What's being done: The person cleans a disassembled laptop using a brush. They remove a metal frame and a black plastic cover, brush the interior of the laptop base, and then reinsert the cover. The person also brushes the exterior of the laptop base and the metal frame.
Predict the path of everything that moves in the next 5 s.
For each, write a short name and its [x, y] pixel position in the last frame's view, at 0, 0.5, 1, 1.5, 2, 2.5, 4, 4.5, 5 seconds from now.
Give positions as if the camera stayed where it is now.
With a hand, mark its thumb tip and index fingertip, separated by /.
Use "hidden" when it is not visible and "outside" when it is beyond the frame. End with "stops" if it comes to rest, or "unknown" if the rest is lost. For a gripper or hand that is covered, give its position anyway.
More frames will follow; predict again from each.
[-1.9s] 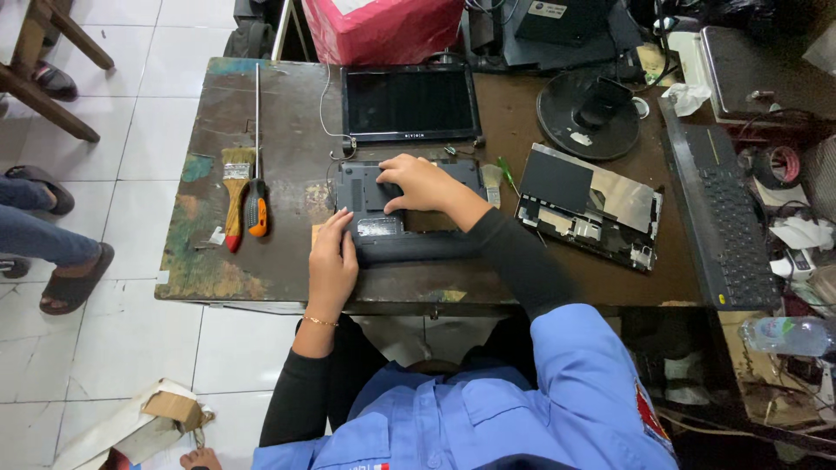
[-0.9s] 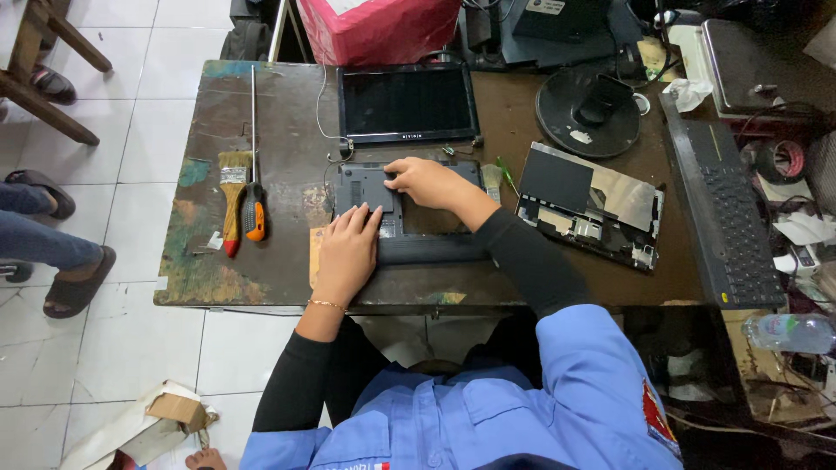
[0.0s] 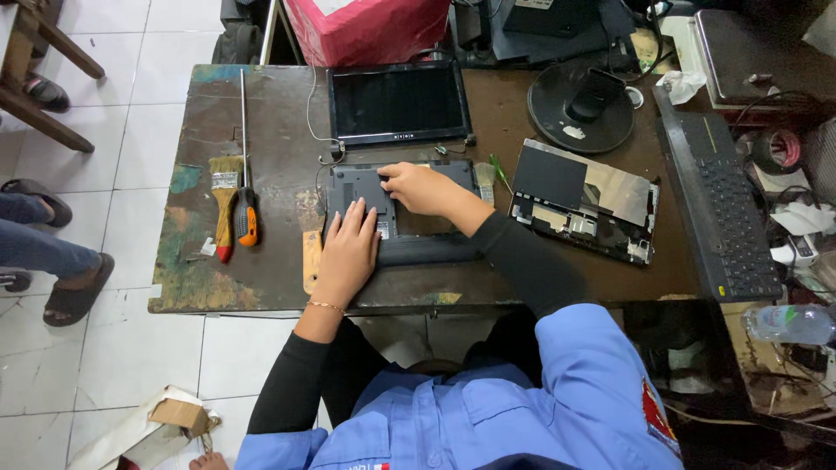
black laptop base: [404, 213] [403, 214] [402, 213] [403, 215] [404, 214] [404, 214] [375, 241] [386, 250] [386, 248]
left hand: [379, 234]/[376, 212] [381, 235]/[376, 211] [377, 230]/[376, 211] [371, 220]/[371, 191] [368, 216]/[361, 173] [365, 220]/[376, 178] [312, 291]/[312, 265] [359, 294]/[347, 275] [359, 291]/[346, 280]
right hand: [391, 195]/[385, 188] [392, 175]/[382, 175] [385, 196]/[380, 187] [392, 190]/[381, 189] [406, 173]/[383, 172] [412, 176]/[378, 173] [436, 238]/[418, 230] [385, 302]/[380, 257] [388, 274]/[377, 257]

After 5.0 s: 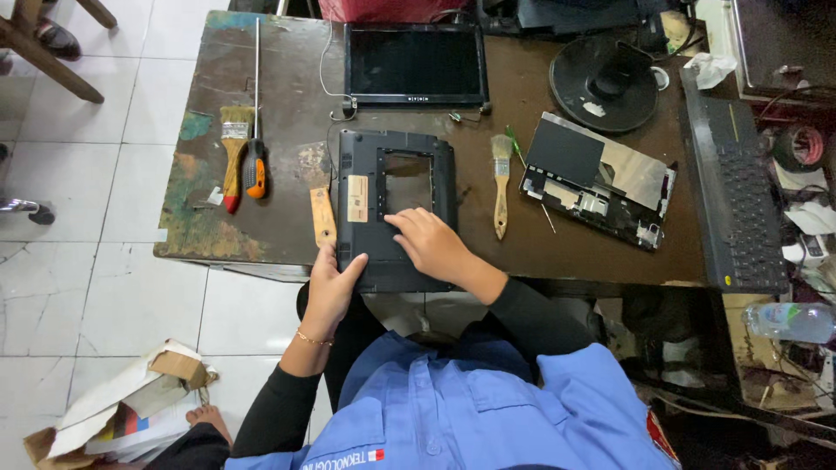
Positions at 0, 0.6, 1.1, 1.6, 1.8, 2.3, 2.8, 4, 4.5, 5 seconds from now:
black laptop base: [395, 213] [398, 212] [396, 197] [394, 187] [391, 185] [382, 193] [371, 207] stops
black plastic cover panel: [564, 151] [564, 151] [564, 151] [565, 153] [564, 153] [565, 140] [491, 177] [444, 205] [454, 190] [446, 188]
left hand: [365, 253]/[353, 242] [347, 243]/[347, 239] [338, 214]/[339, 206] [333, 230]/[332, 205] [354, 246]/[343, 224] [317, 227]/[323, 214] [295, 220]/[304, 210] stops
right hand: [395, 238]/[386, 220] [398, 247]/[392, 220] [509, 220]/[504, 208] [560, 182]/[565, 156] [562, 180]/[566, 162] [582, 167]/[582, 154] [523, 197]/[520, 184] [429, 247]/[460, 209] [444, 240]/[464, 171] [449, 229]/[449, 214]

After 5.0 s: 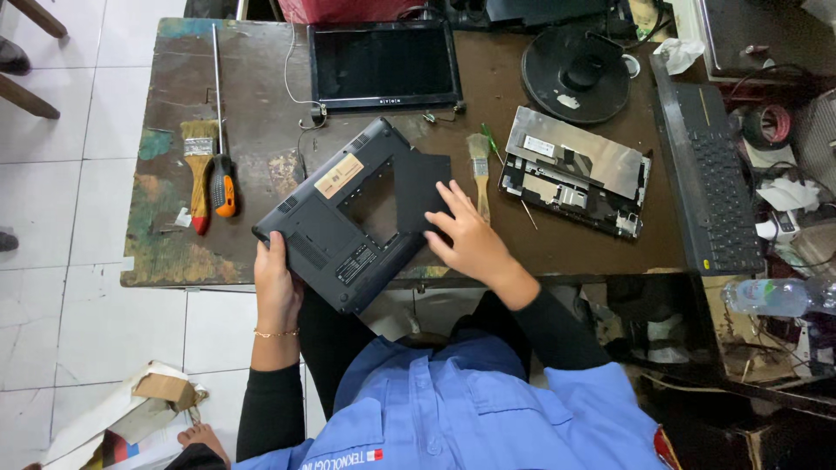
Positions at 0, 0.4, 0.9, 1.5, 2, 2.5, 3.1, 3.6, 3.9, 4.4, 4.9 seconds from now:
black plastic cover panel: [422, 192] [427, 187] [423, 170] [385, 204] stops
right hand: [429, 234]/[427, 218] [403, 218]/[438, 183] [439, 166]/[442, 124] [384, 185]/[366, 186] [380, 188]/[365, 188] [377, 189]/[361, 188] [371, 222]/[361, 189] [363, 228]/[351, 203] [366, 230]/[351, 206] [381, 239]/[391, 195] [384, 276]/[391, 236]

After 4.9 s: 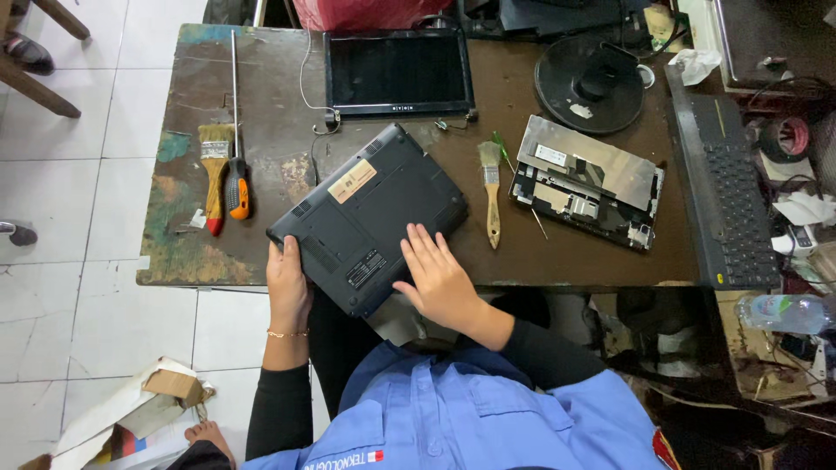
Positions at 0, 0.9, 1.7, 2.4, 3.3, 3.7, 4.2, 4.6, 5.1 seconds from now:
black laptop base: [367, 221] [366, 220] [367, 220] [357, 204] [371, 179] [371, 182] [374, 183] [388, 190] [388, 197]
black plastic cover panel: [393, 208] [392, 207] [392, 207] [386, 192] [397, 175] [396, 180] [401, 184] [413, 186] [414, 192]
small brush with plain wooden handle: [491, 189] [491, 189] [491, 189] [491, 189] [427, 241] [487, 183] [466, 200] [521, 174] [503, 200]
left hand: [291, 238]/[287, 221] [288, 238]/[288, 222] [288, 239]/[286, 222] [282, 240]/[278, 222] [299, 239]/[296, 224] [298, 232]/[294, 208] [320, 238]/[306, 217] [334, 243]/[318, 219] [329, 249]/[319, 232]
right hand: [393, 282]/[401, 242] [415, 271]/[414, 231] [415, 269]/[406, 236] [421, 263]/[419, 231] [437, 237]/[419, 219] [473, 226]/[470, 208] [460, 236]/[457, 228] [522, 199]/[517, 177] [503, 223]/[495, 208]

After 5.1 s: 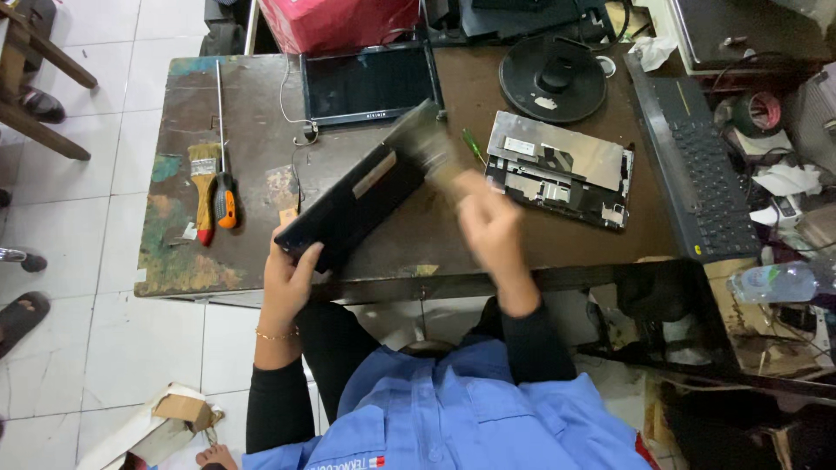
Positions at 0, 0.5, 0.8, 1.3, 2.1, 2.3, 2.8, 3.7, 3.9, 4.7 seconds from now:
black laptop base: [362, 193] [352, 187] [352, 185] [350, 187] [351, 189] [350, 187] [343, 181] [331, 165] [326, 163] [323, 160]
black plastic cover panel: [387, 187] [377, 180] [377, 178] [376, 180] [377, 182] [376, 180] [369, 177] [357, 156] [351, 154] [348, 151]
small brush with plain wooden handle: [441, 167] [342, 288] [445, 166] [474, 161] [349, 289] [410, 212] [391, 241] [372, 258] [385, 238] [342, 286]
left hand: [309, 245]/[299, 230] [295, 242]/[289, 218] [292, 239]/[286, 217] [291, 242]/[281, 220] [291, 245]/[283, 225] [292, 244]/[279, 222] [285, 231]/[269, 212] [301, 211]/[281, 197] [291, 207]/[273, 193] [285, 204]/[262, 188]
right hand: [467, 205]/[457, 190] [372, 306]/[356, 297] [459, 210]/[454, 189] [483, 196]/[482, 177] [380, 302]/[369, 293] [440, 241]/[429, 231] [417, 258]/[414, 247] [399, 287]/[394, 281] [414, 254]/[407, 246] [380, 301]/[370, 287]

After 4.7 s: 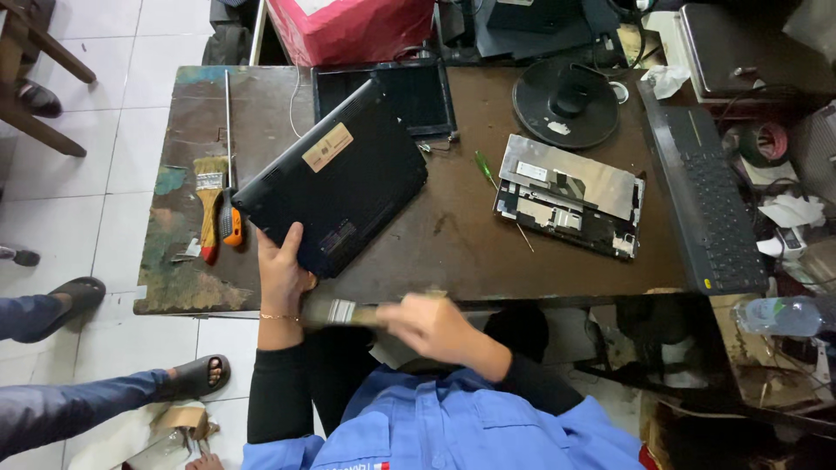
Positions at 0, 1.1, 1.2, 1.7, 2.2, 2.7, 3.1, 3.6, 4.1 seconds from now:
black laptop base: [333, 180] [341, 183] [343, 186] [354, 188] [372, 210] [377, 209] [369, 208] [363, 195] [362, 196]
black plastic cover panel: [359, 171] [369, 177] [371, 179] [379, 181] [397, 201] [400, 200] [393, 201] [388, 189] [387, 190]
small brush with plain wooden handle: [351, 313] [456, 160] [386, 215] [399, 216] [452, 168] [359, 251] [420, 189] [386, 271] [373, 328]
left hand: [293, 224]/[270, 207] [298, 236]/[279, 212] [303, 240]/[285, 217] [310, 248]/[299, 229] [326, 259]/[314, 231] [317, 264]/[296, 235] [317, 261]/[302, 238] [308, 255]/[285, 235] [318, 262]/[304, 243]
right hand: [390, 330]/[380, 316] [467, 202]/[471, 185] [411, 252]/[408, 242] [439, 238]/[433, 227] [458, 227]/[465, 210] [399, 272]/[395, 259] [421, 248]/[426, 234] [430, 271]/[425, 260] [420, 325]/[411, 311]

